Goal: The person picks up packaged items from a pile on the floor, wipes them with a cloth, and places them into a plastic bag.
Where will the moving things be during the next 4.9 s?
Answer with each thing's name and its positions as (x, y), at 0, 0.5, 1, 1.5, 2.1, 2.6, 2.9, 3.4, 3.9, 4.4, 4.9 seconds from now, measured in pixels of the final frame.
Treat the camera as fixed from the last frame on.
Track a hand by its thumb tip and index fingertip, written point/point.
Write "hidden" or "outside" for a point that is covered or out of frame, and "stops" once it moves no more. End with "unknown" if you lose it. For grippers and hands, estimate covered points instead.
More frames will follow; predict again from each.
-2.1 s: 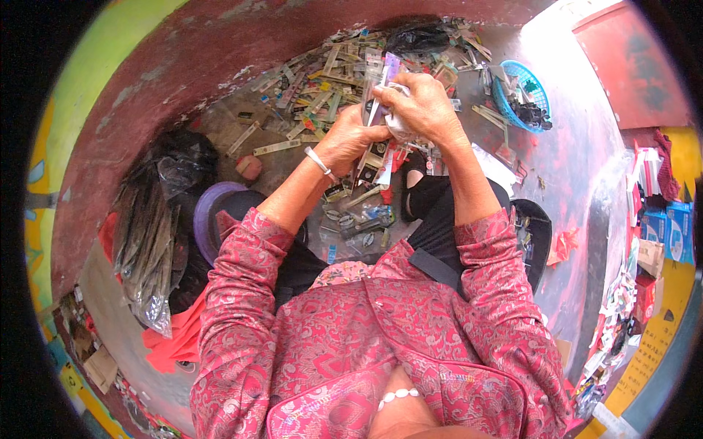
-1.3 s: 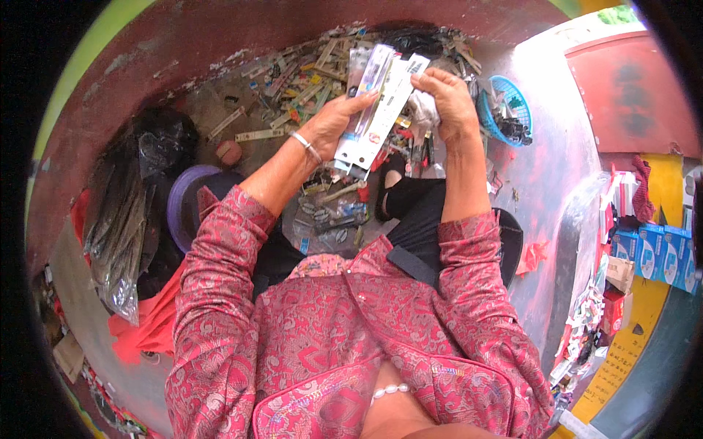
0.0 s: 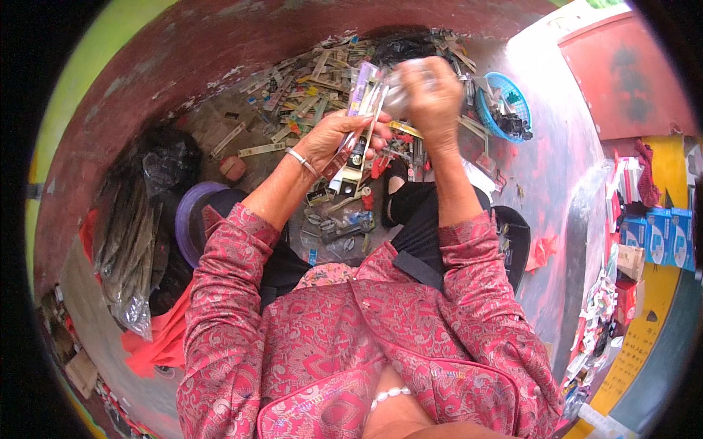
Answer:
bundle of slim packaged items: (360, 126) (358, 122) (334, 103) (378, 108) (366, 115) (347, 122) (342, 121) (334, 114) (359, 139) (364, 141) (344, 125)
crumpled white cloth: (400, 90) (397, 92) (418, 137) (386, 110) (411, 113) (441, 100) (384, 92) (387, 142) (434, 77) (412, 104) (406, 97)
slim purple package: (357, 101) (348, 107) hidden hidden (379, 103) (350, 106) (340, 101) (325, 98) (355, 121) (368, 128) (354, 116)
left hand: (371, 115)/(384, 123) (361, 106)/(379, 112) (330, 82)/(354, 83) (389, 137)/(384, 132) (379, 126)/(384, 121) (366, 114)/(373, 115) (353, 103)/(368, 100) (353, 107)/(362, 95) (376, 146)/(386, 129) (377, 147)/(386, 142) (356, 114)/(366, 110)
right hand: (406, 66)/(410, 73) (409, 61)/(413, 68) (413, 101)/(406, 109) (372, 87)/(393, 94) (407, 83)/(407, 86) (447, 68)/(441, 69) (392, 95)/(387, 87) (381, 140)/(386, 133) (433, 51)/(440, 61) (399, 77)/(403, 76) (406, 97)/(413, 95)

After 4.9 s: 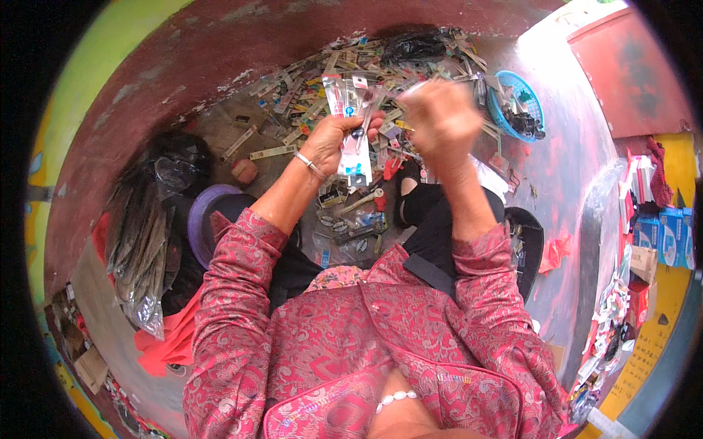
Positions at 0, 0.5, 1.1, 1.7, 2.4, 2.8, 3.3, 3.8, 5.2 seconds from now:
bundle of slim packaged items: (353, 127) (337, 112) (354, 123) (348, 121) (335, 109) (345, 94) (347, 83) (385, 128) (376, 132)
crumpled white cloth: (413, 99) (381, 136) (438, 101) (462, 92) (382, 173) (383, 163) (392, 186) (437, 60) (461, 89)
slim purple package: (361, 119) (346, 108) (370, 113) (410, 39) (335, 89) (356, 75) (354, 85) (388, 138) (380, 139)
left hand: (364, 117)/(375, 112) (341, 106)/(365, 103) (361, 119)/(379, 120) (359, 105)/(372, 101) (317, 76)/(352, 83) (354, 81)/(372, 81) (371, 100)/(380, 90) (399, 153)/(412, 124) (383, 157)/(398, 141)
right hand: (413, 99)/(419, 97) (358, 170)/(356, 157) (424, 84)/(432, 83) (469, 68)/(465, 66) (361, 140)/(363, 153) (375, 124)/(372, 136) (366, 152)/(373, 170) (432, 44)/(445, 48) (449, 56)/(440, 63)

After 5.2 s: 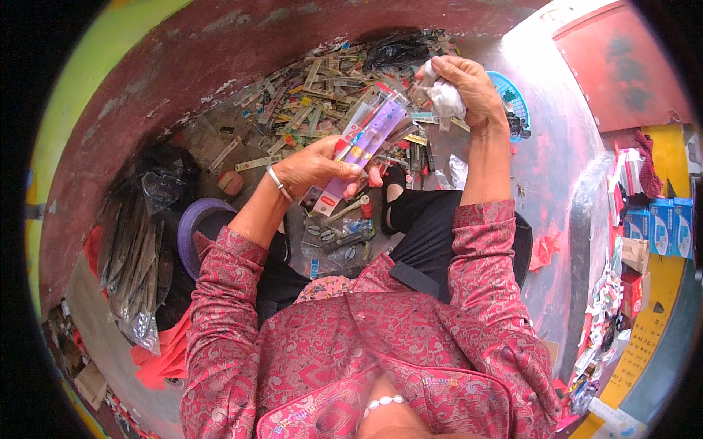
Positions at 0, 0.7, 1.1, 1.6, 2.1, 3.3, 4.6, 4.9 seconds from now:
bundle of slim packaged items: (358, 145) (347, 140) (337, 130) (330, 133) (344, 156) (356, 155) (331, 113) (329, 118)
crumpled white cloth: (444, 97) (457, 95) (427, 106) (377, 128) (414, 90) (388, 152) (365, 181) (366, 188)
slim purple package: (362, 151) (349, 149) (336, 132) hidden hidden hidden hidden hidden
left hand: (365, 170)/(380, 153) (352, 167)/(371, 141) (337, 113)/(355, 114) (340, 117)/(354, 111) (360, 148)/(371, 150) (364, 148)/(378, 159) (319, 94)/(349, 90) (321, 94)/(339, 96)
right hand: (431, 63)/(422, 71) (458, 59)/(454, 60) (355, 132)/(356, 128) (367, 119)/(372, 115) (422, 60)/(426, 70) (359, 118)/(358, 118) (337, 161)/(344, 158) (345, 166)/(358, 162)

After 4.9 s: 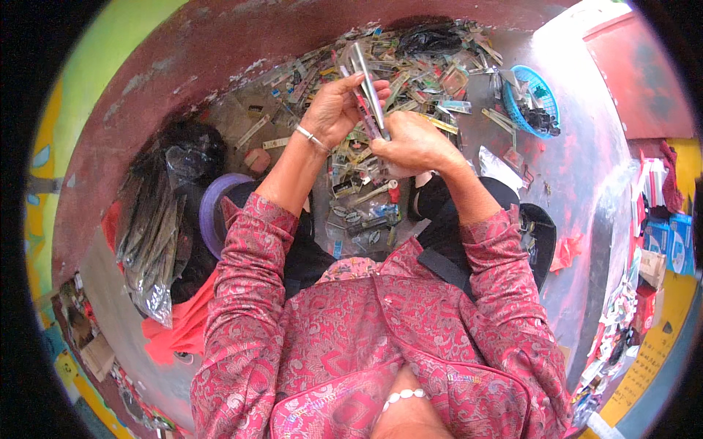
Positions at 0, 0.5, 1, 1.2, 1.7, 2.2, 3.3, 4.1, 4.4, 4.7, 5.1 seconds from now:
bundle of slim packaged items: (366, 97) (314, 82) (327, 88) (309, 67) (350, 106) (412, 125) (407, 121) (392, 126) (393, 121) (372, 115) (358, 121)
crumpled white cloth: (400, 169) (365, 121) (327, 74) (379, 92) (412, 79) (426, 104) (491, 62) (414, 114) (396, 110) (425, 57) (474, 48)
left hand: (358, 72)/(375, 76) (310, 66)/(329, 74) (317, 69)/(307, 56) (273, 41)/(293, 43) (350, 61)/(354, 78) (423, 162)/(421, 154) (413, 140)/(421, 142) (386, 126)/(413, 143) (402, 137)/(407, 131) (388, 116)/(389, 121) (377, 116)/(370, 123)
right hand: (380, 145)/(393, 142) (325, 159)/(326, 152) (290, 68)/(301, 76) (352, 64)/(362, 69) (419, 60)/(426, 69) (413, 114)/(410, 105) (485, 46)/(495, 51) (407, 82)/(391, 84) (400, 84)/(401, 84) (416, 63)/(426, 65) (490, 40)/(487, 41)

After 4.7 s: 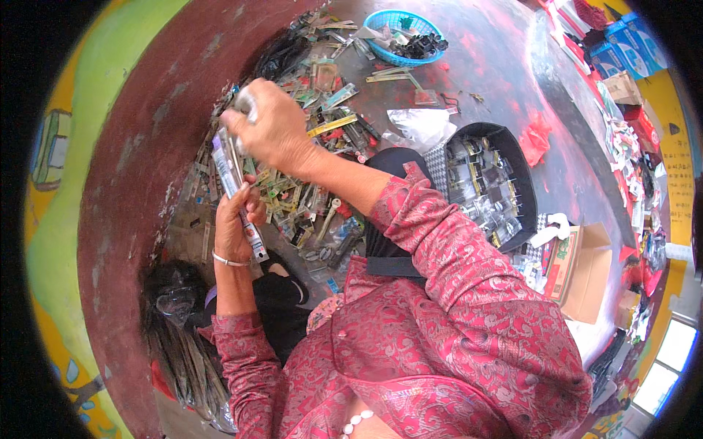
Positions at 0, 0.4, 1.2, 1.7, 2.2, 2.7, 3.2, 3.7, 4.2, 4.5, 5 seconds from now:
bundle of slim packaged items: (237, 195) (234, 206) (227, 194) (254, 194) (260, 197) (264, 195) (265, 188) (241, 166) (204, 204) (206, 166) (215, 174)
crumpled white cloth: (246, 105) (284, 54) (231, 77) (291, 165) (297, 164) stops
single clear plastic bag: hidden hidden hidden hidden hidden hidden hidden hidden (212, 131) (248, 126) (253, 127)
bunch of clear plastic bags: (422, 127) (422, 127) (422, 127) (422, 127) (417, 125) (425, 89) (452, 86) (307, 95) (244, 143) (271, 126) (269, 122)
left hand: (249, 185)/(255, 186) (244, 191)/(244, 199) (222, 191)/(226, 191) (260, 192)/(258, 197) (264, 193)/(265, 194) (272, 189)/(272, 192) (274, 180)/(273, 185) (244, 152)/(255, 139) (197, 165)/(200, 170) (214, 149)/(214, 152) (227, 156)/(225, 160)
right hand: (227, 132)/(239, 122) (278, 42)/(278, 44) (240, 70)/(240, 64) (302, 175)/(299, 172) (430, 118)/(431, 116) (443, 93)/(442, 94) (468, 75)/(460, 69) (299, 113)/(286, 101) (276, 81)/(245, 107) (340, 72)/(292, 101) (310, 88)/(309, 87)

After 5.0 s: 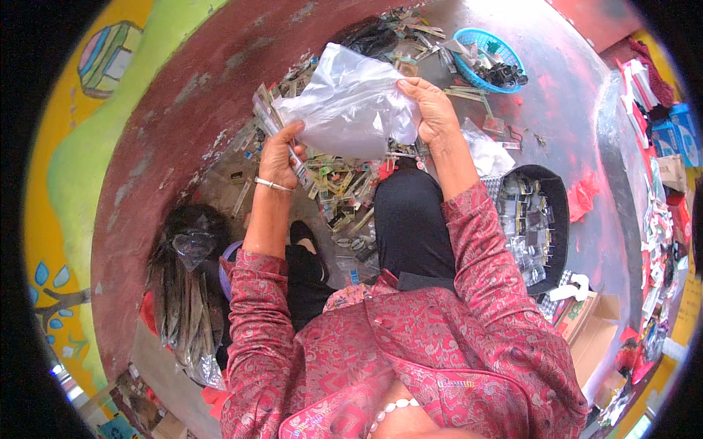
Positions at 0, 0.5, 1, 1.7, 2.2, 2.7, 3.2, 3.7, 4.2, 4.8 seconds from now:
bundle of slim packaged items: (282, 137) (275, 139) (302, 126) (271, 138) (273, 148) (273, 156) (269, 160) stops
single clear plastic bag: (335, 104) (333, 111) (333, 110) (309, 105) (305, 116) (301, 131) (295, 133) (291, 131) stops
bunch of clear plastic bags: (354, 104) (351, 113) (331, 122) (444, 105) (497, 110) (462, 155) (477, 141) stops
flat clear packet with white label: (452, 160) (452, 160) (452, 160) (452, 160) (452, 160) (451, 162) (450, 163) (450, 160) (450, 140) (449, 118)
left hand: (300, 124)/(296, 126) (292, 126)/(286, 129) (315, 113)/(321, 116) (279, 120)/(274, 126) (277, 125)/(275, 133) (277, 138)/(277, 145) (273, 142)/(275, 144) (268, 141)/(271, 144) stops
right hand: (401, 86)/(400, 84) (400, 65)/(399, 68) (331, 78)/(328, 79) (479, 86)/(471, 87) (525, 107)/(526, 110) (495, 147)/(496, 147) (455, 171)/(456, 168) (455, 157)/(454, 154) (417, 149)/(425, 149) (442, 126)/(445, 132)

